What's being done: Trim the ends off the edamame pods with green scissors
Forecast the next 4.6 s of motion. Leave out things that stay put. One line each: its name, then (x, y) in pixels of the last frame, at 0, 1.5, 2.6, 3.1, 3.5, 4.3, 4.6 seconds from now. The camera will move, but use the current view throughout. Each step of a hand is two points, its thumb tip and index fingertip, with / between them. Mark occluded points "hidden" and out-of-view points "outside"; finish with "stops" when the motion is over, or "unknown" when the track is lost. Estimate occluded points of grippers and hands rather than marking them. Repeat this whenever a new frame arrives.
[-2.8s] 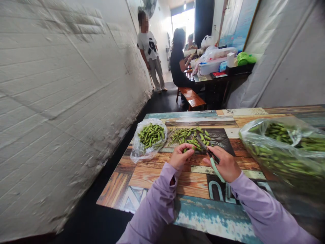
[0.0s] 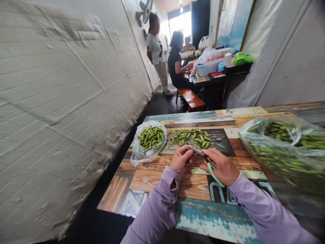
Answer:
green-handled scissors: (207, 161) (210, 156) (211, 157) (211, 158) (212, 154) (212, 153) (214, 152)
left hand: (195, 151)/(194, 149) (189, 148)/(189, 150) (163, 148)/(162, 147) (161, 138)/(161, 139) (169, 165)/(171, 151) (182, 155)/(182, 146) (190, 149)/(193, 144)
right hand: (202, 165)/(200, 152) (206, 159)/(204, 149) (207, 159)/(205, 150) (207, 159)/(205, 150) (208, 157)/(206, 148) (208, 155)/(207, 145) (211, 153)/(209, 144)

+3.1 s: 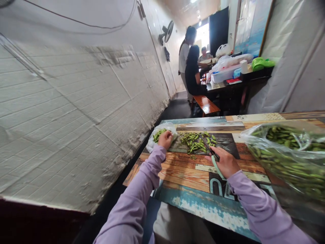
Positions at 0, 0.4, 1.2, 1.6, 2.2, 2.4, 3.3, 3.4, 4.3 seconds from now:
green-handled scissors: (212, 155) (213, 152) (214, 151) (215, 150) (228, 146) (226, 147) (219, 151) (215, 151) (209, 155)
left hand: (172, 136)/(172, 137) (177, 159)/(179, 148) (189, 152)/(189, 145) (197, 148)/(200, 144) (223, 157)/(226, 153) (213, 151)/(216, 149) (200, 149)/(199, 147) (198, 151)/(198, 148) (195, 147)/(197, 148)
right hand: (208, 156)/(207, 148) (209, 154)/(208, 146) (210, 152)/(209, 144) (211, 150)/(211, 144) (221, 143)/(223, 137) (220, 144)/(221, 137) (212, 150)/(213, 143) (210, 152)/(211, 144) (206, 159)/(205, 149)

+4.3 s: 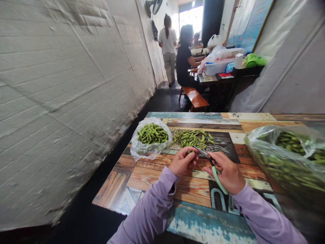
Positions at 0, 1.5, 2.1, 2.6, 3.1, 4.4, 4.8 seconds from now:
small bunch of edamame pods: (191, 153) (189, 155) (192, 154) (189, 156) (188, 156) (197, 160) (193, 157)
left hand: (197, 154)/(197, 153) (202, 159)/(197, 156) (200, 157)/(196, 154) (202, 158)/(197, 158) (202, 160)/(197, 158) (199, 156)/(199, 158) (194, 156)/(200, 151)

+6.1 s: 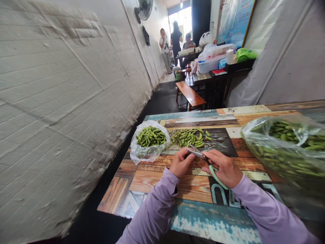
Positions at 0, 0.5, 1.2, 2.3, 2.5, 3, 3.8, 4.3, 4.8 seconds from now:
green-handled scissors: (208, 161) (208, 162) (211, 156) (209, 159) (210, 159) (212, 156) stops
small bunch of edamame pods: (187, 155) (187, 155) (189, 153) (192, 152) (193, 152) (180, 149) hidden hidden hidden
left hand: (196, 154)/(197, 155) (197, 155)/(198, 158) (196, 154)/(197, 153) (194, 153)/(191, 152) (194, 153)/(192, 153) (178, 145)/(178, 145) (193, 151)/(193, 153) (194, 149)/(191, 150) (192, 149)/(195, 148)
right hand: (204, 168)/(200, 154) (205, 169)/(200, 155) (207, 161)/(205, 150) (205, 164)/(203, 152) (206, 164)/(203, 151) (208, 161)/(207, 149) stops

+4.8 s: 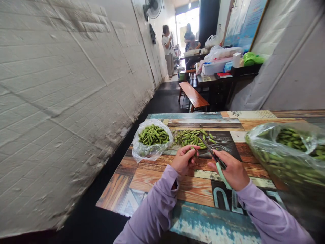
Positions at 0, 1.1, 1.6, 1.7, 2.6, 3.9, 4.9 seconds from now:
green-handled scissors: (215, 158) (212, 162) (211, 163) (211, 163) (213, 160) (213, 162) (214, 159)
left hand: (197, 151)/(199, 149) (201, 153)/(201, 154) (203, 155)/(203, 156) (203, 155)/(203, 156) (196, 150)/(194, 149) (201, 153)/(199, 154) (190, 144)/(191, 145)
right hand: (211, 163)/(210, 152) (208, 169)/(205, 154) (208, 169)/(204, 156) (208, 169)/(204, 156) (209, 166)/(207, 153) (209, 167)/(206, 155) (211, 164)/(209, 152)

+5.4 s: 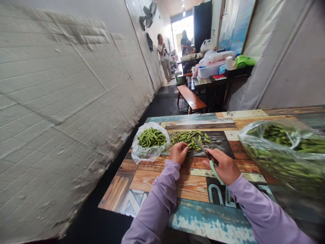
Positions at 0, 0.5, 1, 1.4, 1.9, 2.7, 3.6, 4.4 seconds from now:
green edamame pod: (188, 145) (188, 148) (185, 151) (188, 154) (188, 154) (190, 149) (188, 153) (179, 151)
left hand: (190, 147)/(188, 148) (190, 147)/(188, 149) (194, 150)/(193, 151) (199, 154)/(199, 155) (197, 154)/(197, 156) (191, 148)/(193, 147) (196, 152)/(196, 153) (183, 144)/(182, 144)

